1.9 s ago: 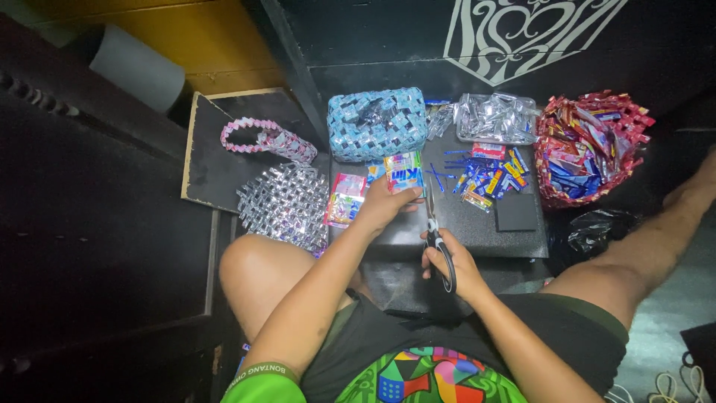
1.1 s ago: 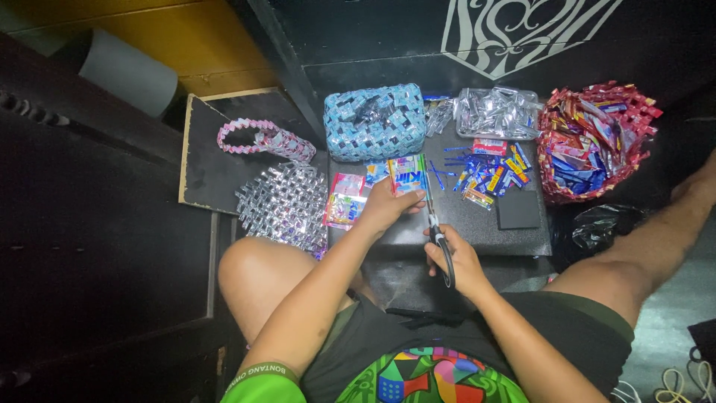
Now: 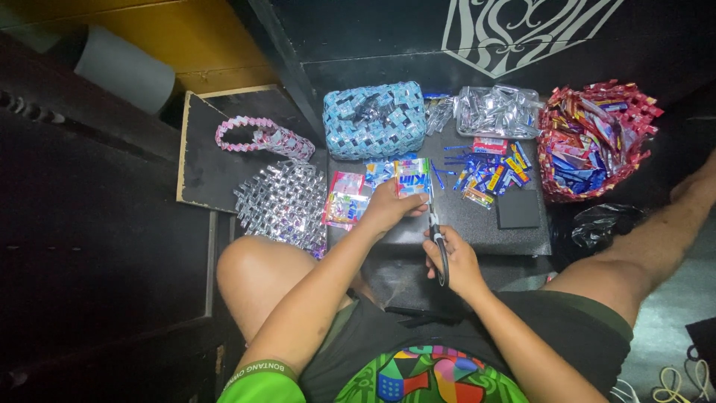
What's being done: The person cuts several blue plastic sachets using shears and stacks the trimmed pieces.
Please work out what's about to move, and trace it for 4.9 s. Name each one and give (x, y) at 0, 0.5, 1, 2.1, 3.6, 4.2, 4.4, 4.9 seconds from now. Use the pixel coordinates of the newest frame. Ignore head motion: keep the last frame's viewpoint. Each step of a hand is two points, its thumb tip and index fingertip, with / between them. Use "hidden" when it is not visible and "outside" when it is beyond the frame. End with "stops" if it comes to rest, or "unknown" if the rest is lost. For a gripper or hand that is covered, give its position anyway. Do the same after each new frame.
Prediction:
black-handled shears: (435, 229) (442, 227) (454, 219) (462, 195) (416, 221) stops
blue-green Klin sachet: (413, 178) (424, 187) (417, 183) (407, 169) stops
left hand: (426, 197)/(418, 192) (434, 207)/(426, 202) (429, 201)/(421, 202) (428, 184)/(418, 188) (394, 172)/(384, 164) stops
right hand: (425, 242)/(426, 236) (432, 234)/(432, 234) (443, 228)/(443, 230) (456, 197)/(487, 188) (405, 236)/(409, 227) (403, 226)/(406, 220) stops

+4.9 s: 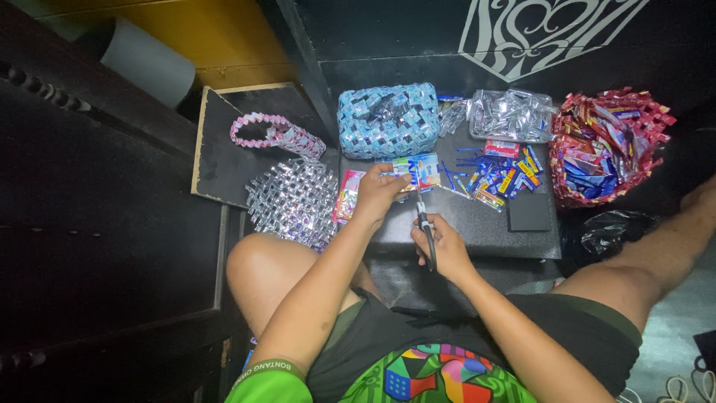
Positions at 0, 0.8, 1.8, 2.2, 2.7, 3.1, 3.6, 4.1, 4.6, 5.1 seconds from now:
black-handled shears: (424, 219) (432, 213) (445, 184) (425, 200) (452, 187) (434, 197) (475, 199) (494, 193) (499, 211) (453, 230)
blue-green Klin sachet: (414, 172) (397, 176) hidden hidden hidden hidden hidden hidden hidden hidden
blue-yellow Klin sachet: (346, 204) (346, 204) (361, 205) (357, 202) (363, 208) (401, 222) (440, 202) (456, 200) (448, 177) (462, 169)
left hand: (409, 176)/(396, 169) (397, 183)/(390, 182) (357, 199)/(340, 184) (337, 189)/(338, 186) (354, 184)/(355, 175) (402, 198)/(403, 186) (425, 205)/(413, 189) (423, 201)/(421, 195) (438, 185)/(429, 185) (438, 181)/(428, 181)
right hand: (413, 229)/(415, 226) (418, 223)/(425, 219) (430, 197)/(451, 183) (417, 215)/(432, 201) (435, 202)/(456, 187) (417, 215)/(430, 197) (446, 204)/(465, 194) (463, 203)/(485, 192) (477, 207)/(487, 206) (437, 240)/(442, 232)

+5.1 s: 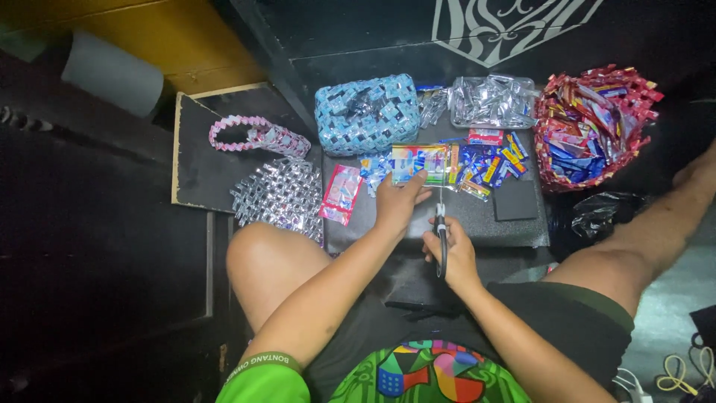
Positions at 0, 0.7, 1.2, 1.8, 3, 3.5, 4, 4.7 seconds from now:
black-handled shears: (441, 222) (449, 220) (459, 216) (467, 209) (421, 228) (426, 227) (432, 225) (432, 224)
blue-yellow Klin sachet: (424, 165) (433, 165) (446, 170) (431, 169) (379, 169) (395, 163) (403, 167) (406, 168)
left hand: (421, 173)/(413, 173) (430, 172)/(420, 174) (443, 176)/(426, 178) (437, 182)/(426, 186) (385, 180)/(379, 174) (406, 178)/(396, 174) (414, 183)/(402, 173) (416, 183)/(404, 176)
right hand: (425, 233)/(431, 224) (432, 230)/(437, 225) (444, 224)/(447, 221) (452, 218)/(458, 218) (411, 240)/(412, 234) (417, 238)/(417, 233) (422, 233)/(421, 231) (421, 234)/(421, 231)

